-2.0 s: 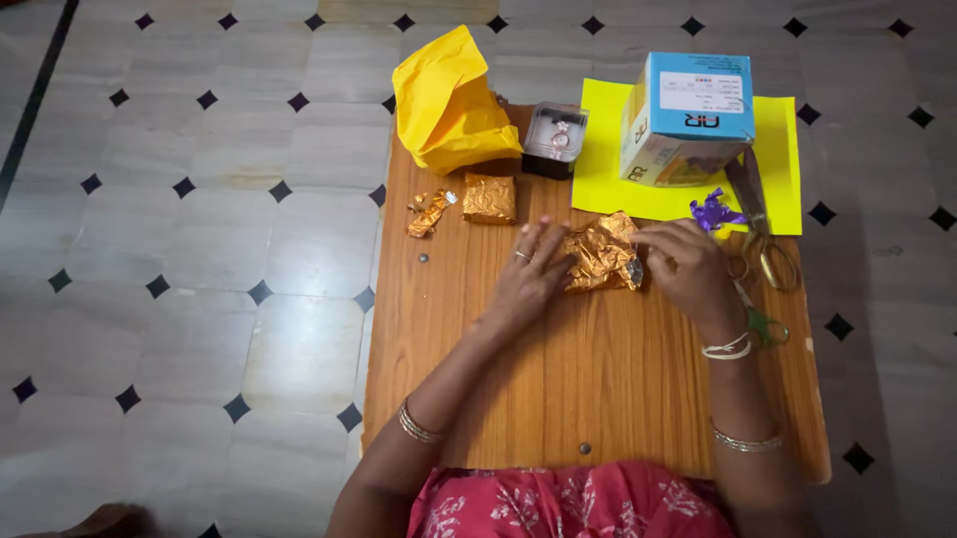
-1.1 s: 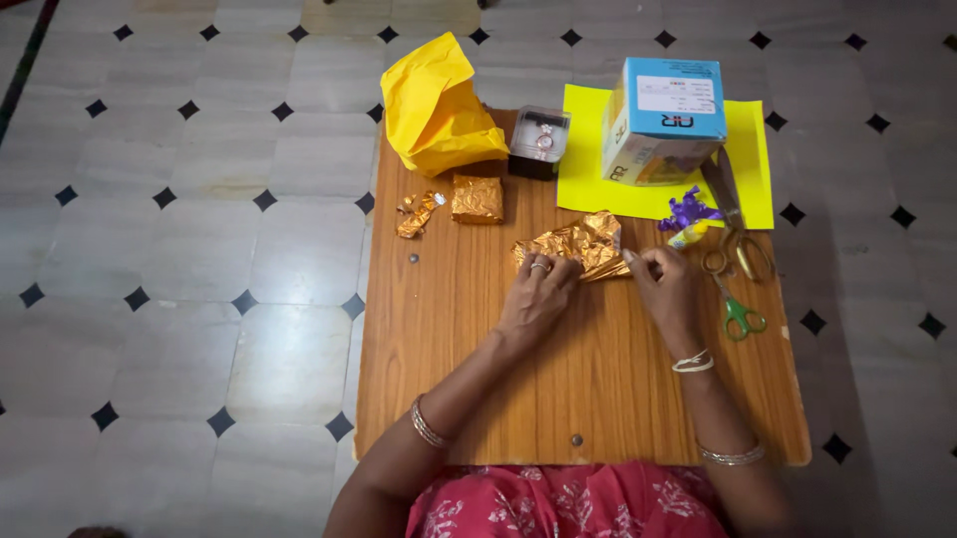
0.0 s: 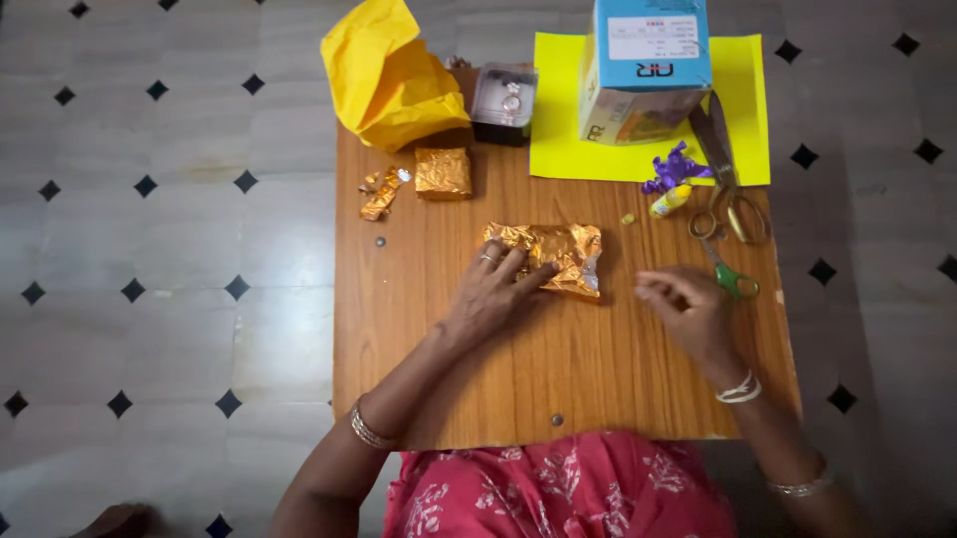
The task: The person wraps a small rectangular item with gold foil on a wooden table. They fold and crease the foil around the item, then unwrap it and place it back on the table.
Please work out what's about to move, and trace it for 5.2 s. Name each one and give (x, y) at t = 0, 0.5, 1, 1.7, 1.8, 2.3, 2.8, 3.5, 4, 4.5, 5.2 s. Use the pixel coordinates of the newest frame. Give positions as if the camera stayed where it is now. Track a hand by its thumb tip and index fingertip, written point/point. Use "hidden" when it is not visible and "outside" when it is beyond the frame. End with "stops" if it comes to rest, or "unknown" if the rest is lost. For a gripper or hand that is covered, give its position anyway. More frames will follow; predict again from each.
left hand: (535, 289)/(554, 264) (547, 287)/(552, 262) (569, 290)/(560, 255) (556, 273)/(569, 247) (556, 275)/(568, 249) (570, 286)/(573, 256) (555, 291)/(577, 258) (551, 286)/(583, 259) (558, 285)/(578, 257) (556, 281)/(571, 254) (561, 287)/(558, 273)
right hand: (638, 281)/(639, 271) (614, 280)/(617, 271) (592, 285)/(595, 259) (594, 274)/(594, 235) (595, 271)/(597, 230) (609, 264)/(589, 236) (617, 250)/(612, 252) (602, 270)/(599, 257) (608, 242)/(612, 213) (581, 243)/(577, 206) (588, 276)/(586, 238)

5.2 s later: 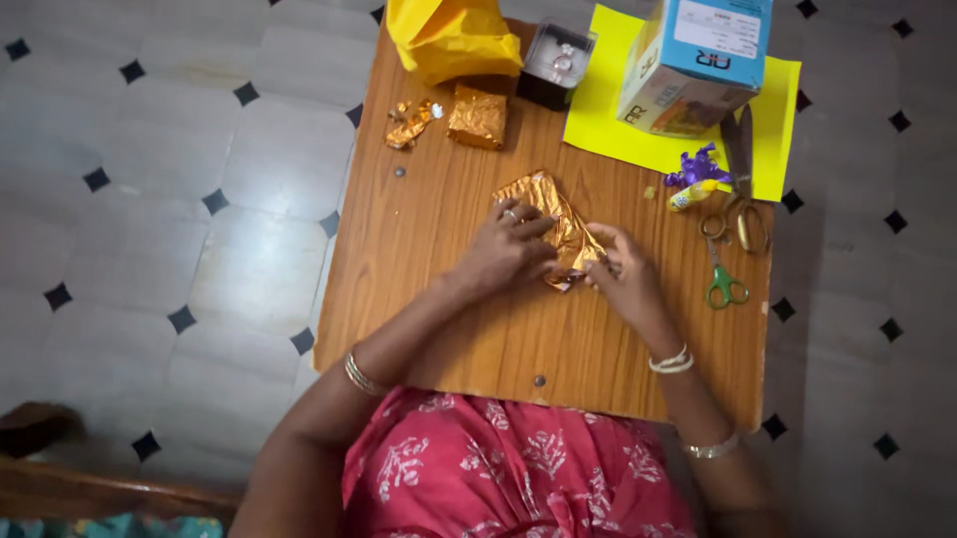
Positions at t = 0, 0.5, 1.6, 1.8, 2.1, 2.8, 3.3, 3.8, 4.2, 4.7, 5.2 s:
gold foil-wrapped rectangular packet: (552, 227) (560, 241) (561, 232) (561, 230) (558, 234) (557, 234) (557, 233) (558, 232) (568, 234) stops
left hand: (554, 268)/(553, 254) (557, 271)/(568, 257) (529, 202)/(532, 189) (530, 199)/(534, 191) (534, 205)/(536, 205) (524, 214)/(540, 200) (531, 213)/(542, 200) (533, 233)/(553, 204) (532, 238)/(559, 209) (538, 235)/(564, 210) (540, 236)/(565, 211)
right hand: (583, 262)/(588, 224) (590, 236)/(582, 211) (557, 232)/(561, 204) (545, 225)/(562, 190) (559, 209)/(559, 195) (553, 218)/(551, 203) (561, 221)/(559, 201) (587, 245)/(564, 219) (600, 213)/(596, 203) (592, 184)/(592, 177) (593, 190)/(594, 183)

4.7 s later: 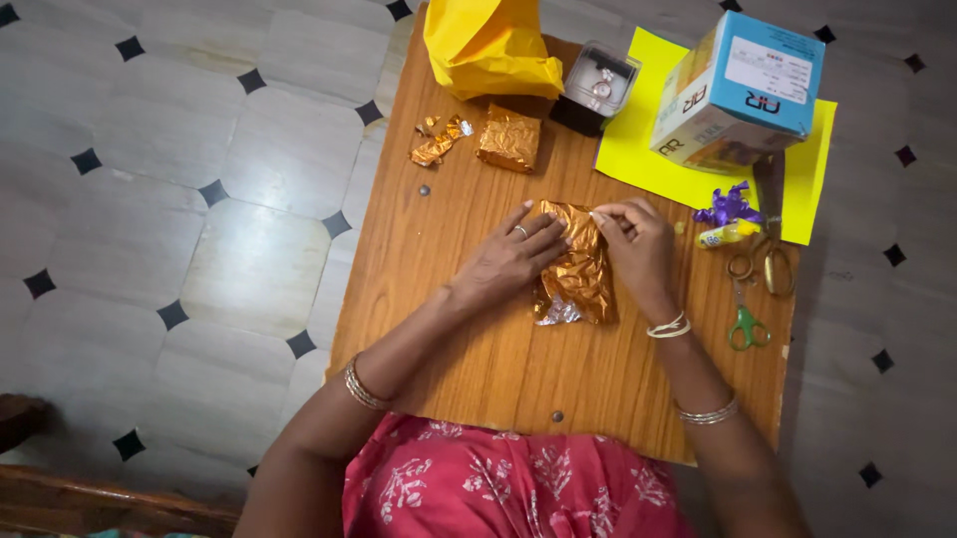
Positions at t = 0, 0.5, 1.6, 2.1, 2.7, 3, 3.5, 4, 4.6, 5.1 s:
tiny torn foil scrap: hidden hidden (618, 199) (515, 149) (450, 141) hidden hidden hidden hidden hidden
left hand: (539, 262)/(566, 239) (540, 263)/(568, 240) (541, 262)/(569, 240) (551, 267)/(573, 247) (554, 263)/(570, 248) (548, 265)/(566, 245) (540, 271)/(566, 248) (539, 264)/(563, 243) (537, 274)/(567, 264) (548, 279)/(571, 260)
right hand: (596, 216)/(596, 209) (597, 222)/(597, 215) (627, 197)/(626, 196) (524, 143)/(524, 138) (457, 135)/(464, 130) (513, 119)/(509, 112) (600, 241)/(598, 210) (635, 268)/(620, 256) (630, 281)/(617, 274) (617, 286)/(588, 275)

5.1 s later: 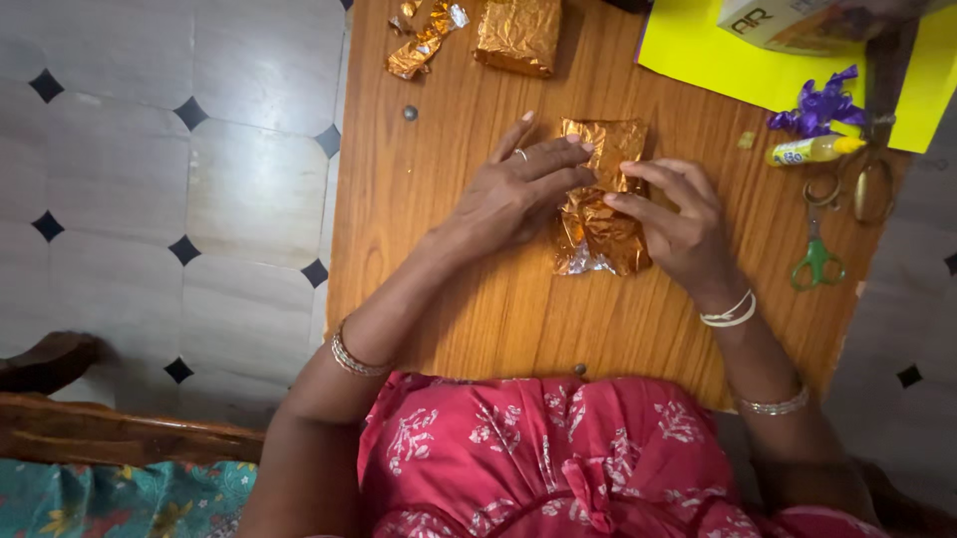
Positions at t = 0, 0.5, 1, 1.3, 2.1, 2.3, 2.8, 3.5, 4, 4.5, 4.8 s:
left hand: (559, 200)/(587, 175) (561, 194)/(583, 167) (570, 203)/(580, 180) (569, 209)/(577, 186) (578, 181)/(584, 172) (568, 191)/(583, 184) (575, 205)/(575, 194) (573, 202)/(575, 187) (572, 200)/(575, 188) (580, 209)/(576, 181) (574, 212)/(576, 176)
right hand: (647, 202)/(608, 195) (598, 214)/(599, 198) (587, 204)/(595, 198) (589, 202)/(599, 196) (600, 211)/(593, 199) (652, 211)/(633, 204) (601, 288)/(647, 226) (627, 255)/(634, 243) (605, 270)/(625, 244) (583, 249)/(574, 237) (580, 257)/(574, 243)

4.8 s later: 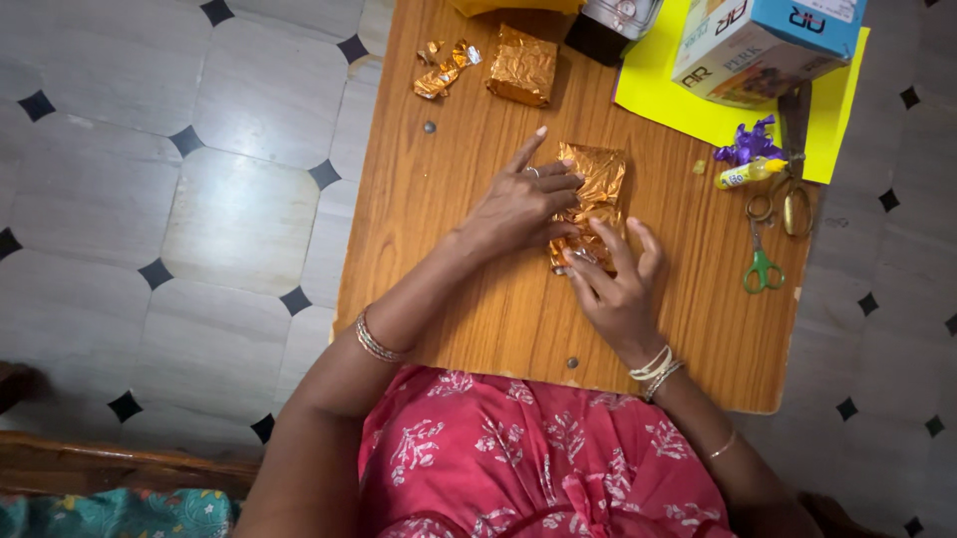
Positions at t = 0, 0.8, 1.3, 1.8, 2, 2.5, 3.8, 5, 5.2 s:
left hand: (569, 233)/(571, 202) (555, 236)/(575, 206) (556, 235)/(574, 201) (571, 238)/(572, 202) (560, 235)/(573, 201) (559, 236)/(576, 202) (553, 219)/(578, 202) (548, 228)/(588, 194) (548, 228)/(584, 191)
right hand: (573, 273)/(570, 259) (592, 264)/(599, 257) (571, 260)/(573, 253) (564, 262)/(564, 252) (588, 273)/(582, 263) (622, 253)/(603, 245) (582, 267)/(607, 230) (574, 254)/(575, 246) (570, 257)/(571, 246)

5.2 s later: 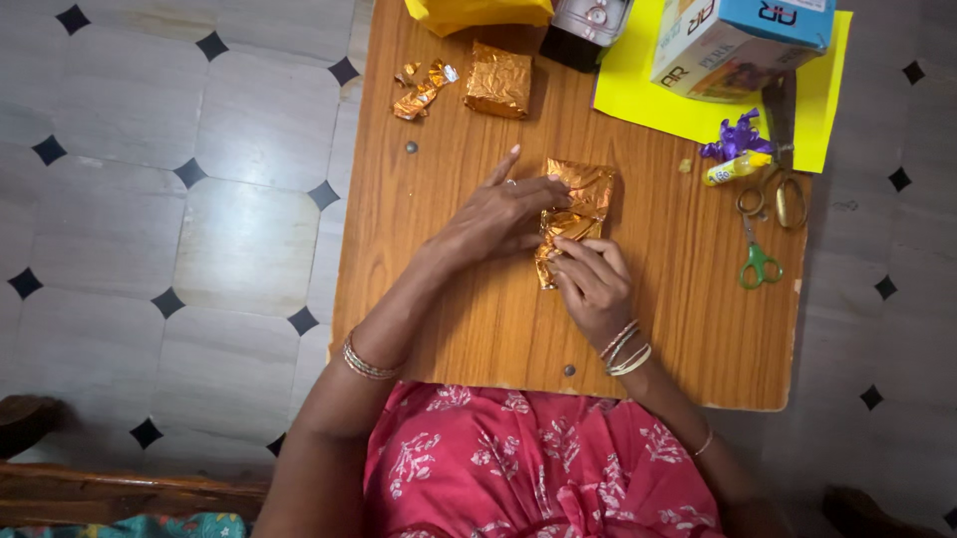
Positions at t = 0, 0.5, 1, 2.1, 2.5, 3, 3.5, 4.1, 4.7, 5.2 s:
left hand: (535, 241)/(567, 202) (535, 240)/(564, 232) (536, 239)/(558, 236) (539, 245)/(557, 244) (545, 244)/(569, 195) (540, 244)/(559, 215) (544, 245)/(562, 214) (532, 259)/(565, 240) (532, 269)/(572, 254) (539, 259)/(559, 224)
right hand: (557, 268)/(557, 258) (557, 265)/(547, 253) (593, 221)/(597, 202) (576, 206)/(579, 196) (574, 217)/(572, 205) (625, 217)/(608, 196) (616, 248)/(585, 228) (613, 275)/(593, 255) (619, 277)/(607, 259) (571, 281)/(579, 263)

